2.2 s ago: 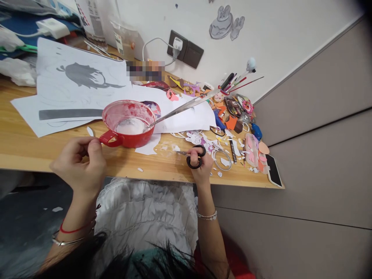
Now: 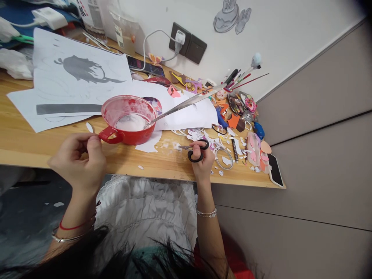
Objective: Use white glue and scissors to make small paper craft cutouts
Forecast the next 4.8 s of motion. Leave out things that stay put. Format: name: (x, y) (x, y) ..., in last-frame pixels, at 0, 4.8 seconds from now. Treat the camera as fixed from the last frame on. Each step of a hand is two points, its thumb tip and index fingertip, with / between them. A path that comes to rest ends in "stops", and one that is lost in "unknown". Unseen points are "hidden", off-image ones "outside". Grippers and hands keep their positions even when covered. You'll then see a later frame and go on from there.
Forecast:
black-handled scissors: (195, 150) (274, 139)
right hand: (196, 146)/(191, 147) (273, 133)/(268, 136)

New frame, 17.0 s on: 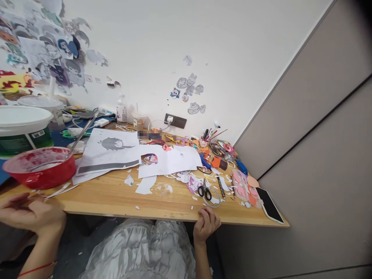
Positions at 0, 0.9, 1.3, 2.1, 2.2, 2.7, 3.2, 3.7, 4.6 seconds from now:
small white paper scrap: (128, 181) (128, 181) (128, 181) (128, 181) (128, 181) (128, 181) (96, 175) (112, 172) (116, 175)

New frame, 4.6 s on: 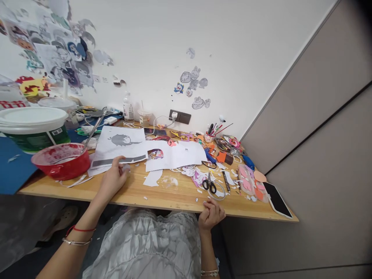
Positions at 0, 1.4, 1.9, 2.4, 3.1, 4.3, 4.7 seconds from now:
right hand: (209, 207)/(204, 205) (210, 207)/(204, 205) (209, 207)/(203, 205) (210, 207)/(204, 205) (195, 179)/(191, 179) unknown

